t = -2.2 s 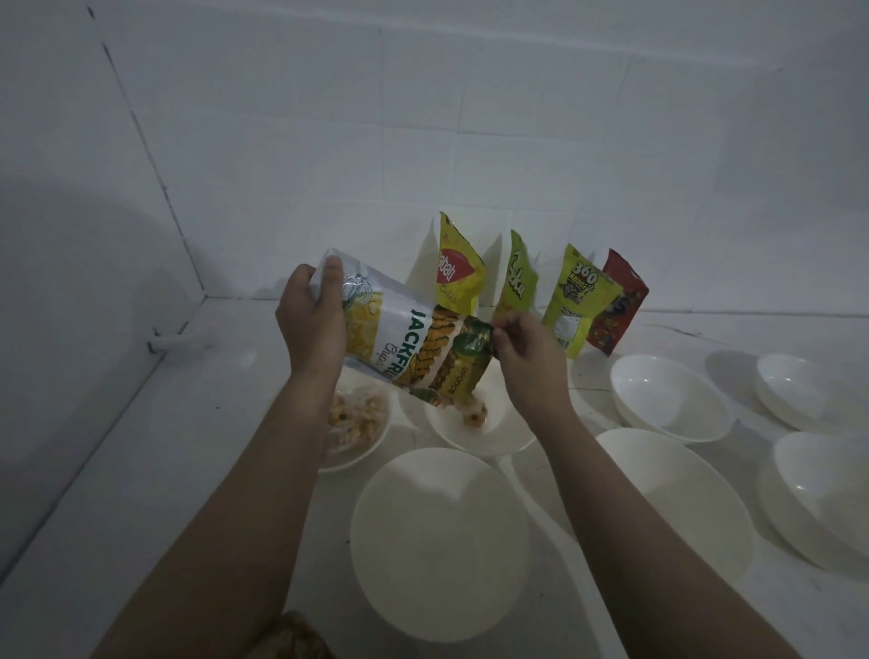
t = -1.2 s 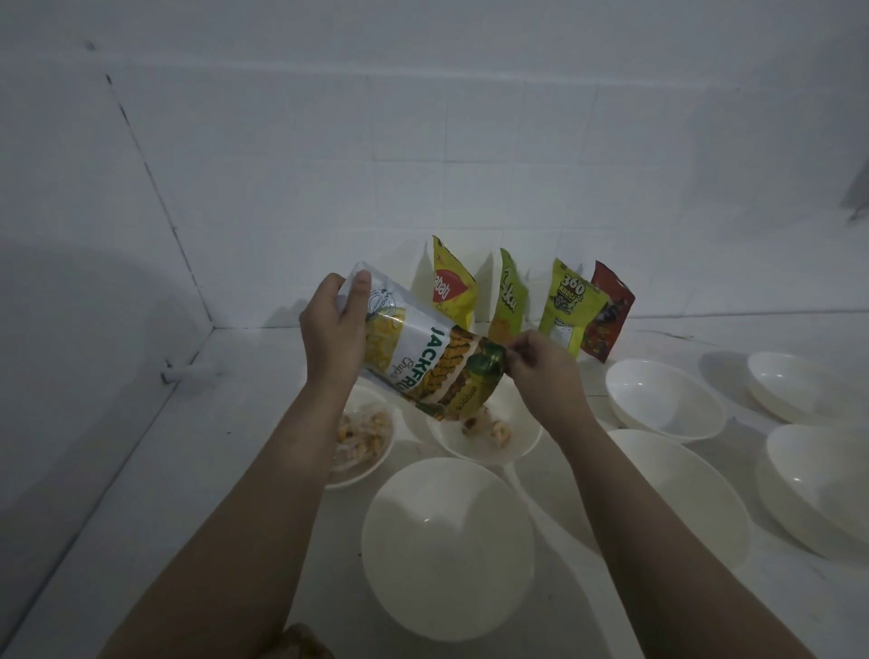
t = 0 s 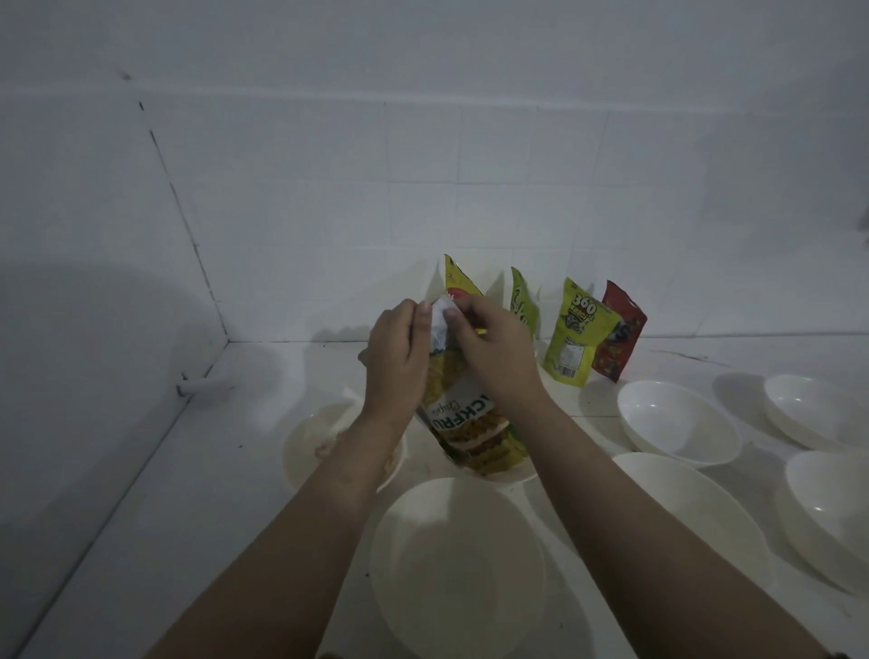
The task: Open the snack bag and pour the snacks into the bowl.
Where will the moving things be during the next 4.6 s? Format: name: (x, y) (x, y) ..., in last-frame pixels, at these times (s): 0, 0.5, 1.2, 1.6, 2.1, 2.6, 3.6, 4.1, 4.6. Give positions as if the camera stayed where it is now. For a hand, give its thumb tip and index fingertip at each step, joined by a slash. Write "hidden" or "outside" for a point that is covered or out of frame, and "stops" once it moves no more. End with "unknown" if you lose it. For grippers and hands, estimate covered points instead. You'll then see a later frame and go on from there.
white jackfruit chips bag: (459, 397) (477, 391) (497, 373) (494, 356) (501, 352) (507, 356) (834, 437) outside outside
left hand: (422, 301)/(424, 330) (428, 326)/(406, 320) (465, 306)/(465, 304) (451, 289)/(464, 289) (486, 298)/(486, 285) (480, 392)/(484, 380) (685, 419)/(682, 400) outside outside
right hand: (451, 308)/(446, 317) (506, 312)/(493, 318) (556, 326)/(532, 317) (545, 311)/(525, 301) (554, 297)/(531, 294) (575, 300)/(556, 303) (828, 540)/(863, 527) unknown

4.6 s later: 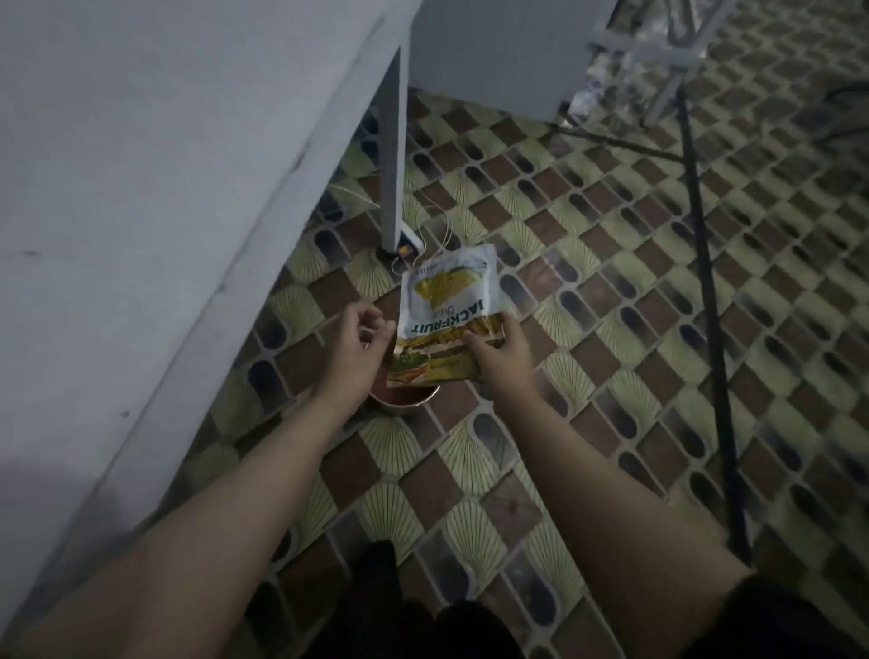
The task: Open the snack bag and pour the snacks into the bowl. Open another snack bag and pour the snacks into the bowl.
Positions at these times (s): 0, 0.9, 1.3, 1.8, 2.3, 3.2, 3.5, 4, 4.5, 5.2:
white jackfruit chips bag: (447, 317) (392, 384) stops
left hand: (388, 322)/(381, 320) (384, 361)/(382, 357) (333, 242)/(334, 229) unknown
right hand: (466, 330)/(484, 312) (439, 361)/(438, 359) (408, 224)/(394, 212) unknown

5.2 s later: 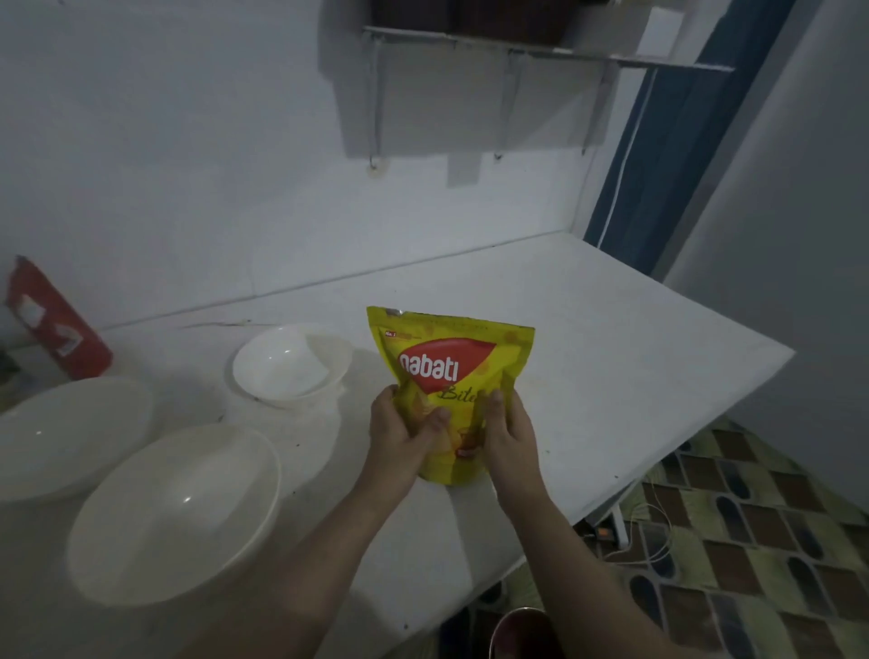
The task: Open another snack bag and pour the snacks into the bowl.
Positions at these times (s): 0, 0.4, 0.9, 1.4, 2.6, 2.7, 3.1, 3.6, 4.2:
yellow Nabati snack bag: (449, 391) (418, 379) (411, 365) (410, 377) (419, 386) stops
left hand: (455, 400)/(416, 388) (388, 376)/(398, 366) (400, 355)/(389, 339) (407, 333)/(409, 344) (419, 348)/(427, 367) (414, 350)/(420, 371) (414, 353)/(412, 374) (389, 338)/(390, 356) (378, 341)/(363, 371)
right hand: (493, 381)/(473, 377) (494, 379)/(444, 368) (452, 350)/(421, 347) (436, 361)/(415, 356) (438, 365)/(414, 365) (433, 369)/(413, 376) (428, 370)/(444, 394) (479, 344)/(479, 366) (465, 325)/(464, 353)

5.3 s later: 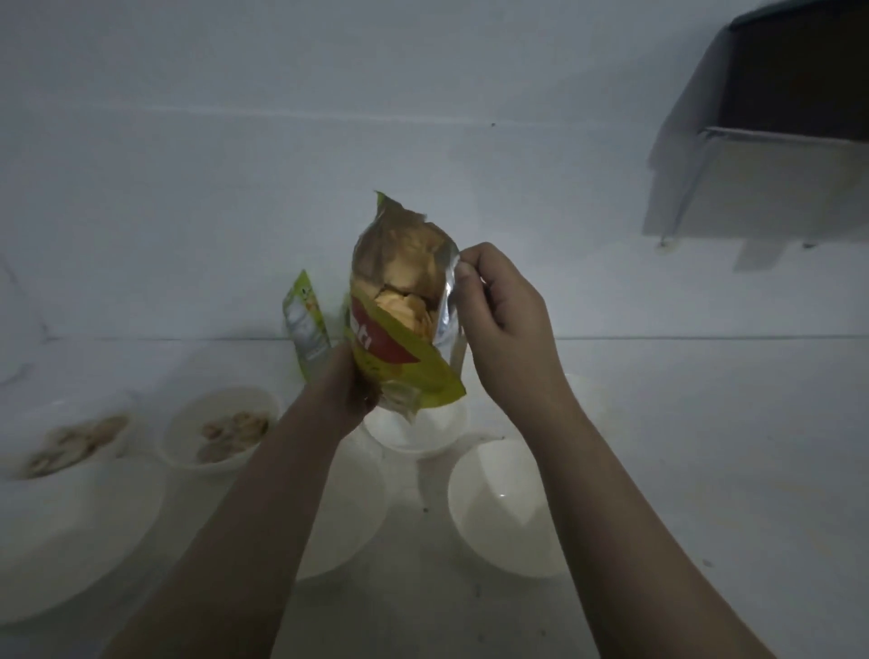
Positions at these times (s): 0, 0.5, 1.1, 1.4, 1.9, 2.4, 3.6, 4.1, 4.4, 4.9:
yellow Nabati snack bag: (403, 312) (350, 337) (341, 347) (339, 348) (351, 356) (346, 353) (326, 338) (334, 336) (408, 339) (542, 348)
left hand: (372, 330)/(389, 333) (300, 317)/(321, 336) (272, 315)/(284, 339) (273, 314)/(280, 340) (284, 309)/(292, 336) (282, 305)/(289, 330) (256, 295)/(261, 325) (248, 301)/(260, 331) (312, 304)/(332, 328) (464, 305)/(461, 311)
right hand: (464, 269)/(454, 296) (397, 309)/(397, 331) (406, 321)/(414, 307) (411, 326)/(400, 324) (428, 344)/(422, 345) (425, 339)/(418, 340) (411, 322)/(404, 321) (416, 302)/(406, 296) (491, 302)/(482, 298) (622, 322)/(612, 319)

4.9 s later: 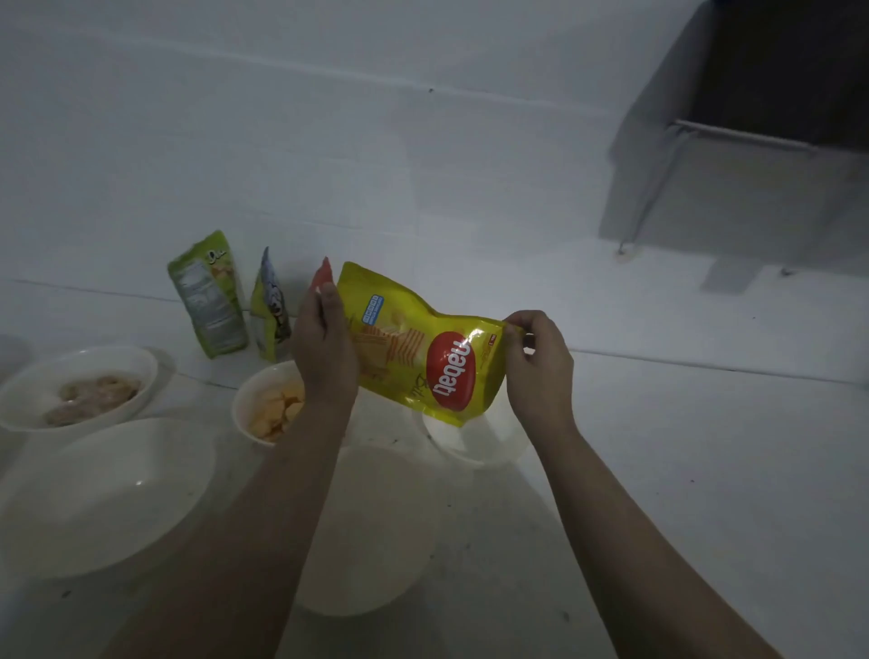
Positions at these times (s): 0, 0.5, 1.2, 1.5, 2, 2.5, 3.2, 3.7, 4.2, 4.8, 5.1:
yellow Nabati snack bag: (418, 348) (452, 355) (444, 354) (443, 349) (451, 354) (458, 350) (487, 347) (501, 341) (494, 365) (499, 350) (498, 350)
left hand: (325, 287)/(337, 295) (383, 282)/(388, 318) (384, 274)/(395, 298) (379, 265)/(377, 306) (396, 271)/(393, 307) (415, 275)/(413, 304) (445, 301)/(436, 295) (471, 292)/(468, 285) (464, 307)/(468, 301) (468, 380)/(472, 361) (451, 321)/(461, 313)
right hand: (516, 330)/(505, 325) (535, 353)/(521, 352) (528, 355)/(515, 356) (530, 352)/(517, 351) (499, 345)/(486, 338) (472, 285)/(455, 295) (552, 302)/(526, 309) (566, 329)/(538, 324) (543, 324)/(538, 324) (560, 305)/(553, 305) (553, 306)/(546, 315)

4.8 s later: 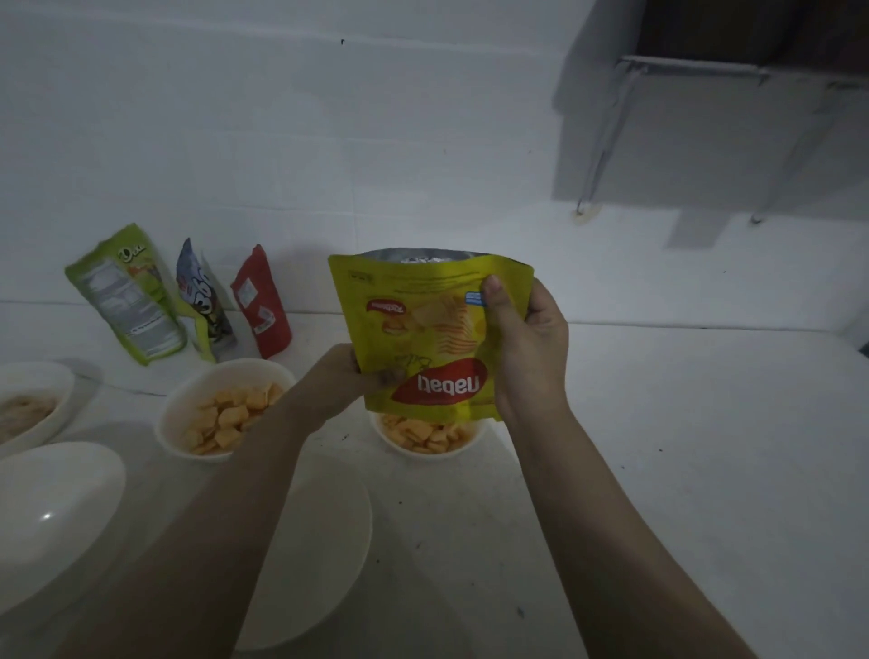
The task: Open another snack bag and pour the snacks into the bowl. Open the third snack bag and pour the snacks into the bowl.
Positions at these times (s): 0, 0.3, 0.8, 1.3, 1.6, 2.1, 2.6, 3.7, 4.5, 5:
yellow Nabati snack bag: (432, 336) (428, 337) (430, 324) (605, 499) outside outside outside hidden hidden hidden
left hand: (406, 370)/(411, 348) (375, 308)/(390, 297) (374, 291)/(392, 285) (532, 450)/(553, 443) outside outside outside outside/(77, 658) outside (135, 284)/(165, 302)
right hand: (489, 281)/(483, 281) (481, 283)/(476, 293) (452, 377)/(462, 382) outside outside outside outside outside (20, 280)/(39, 279) (97, 322)/(163, 299)

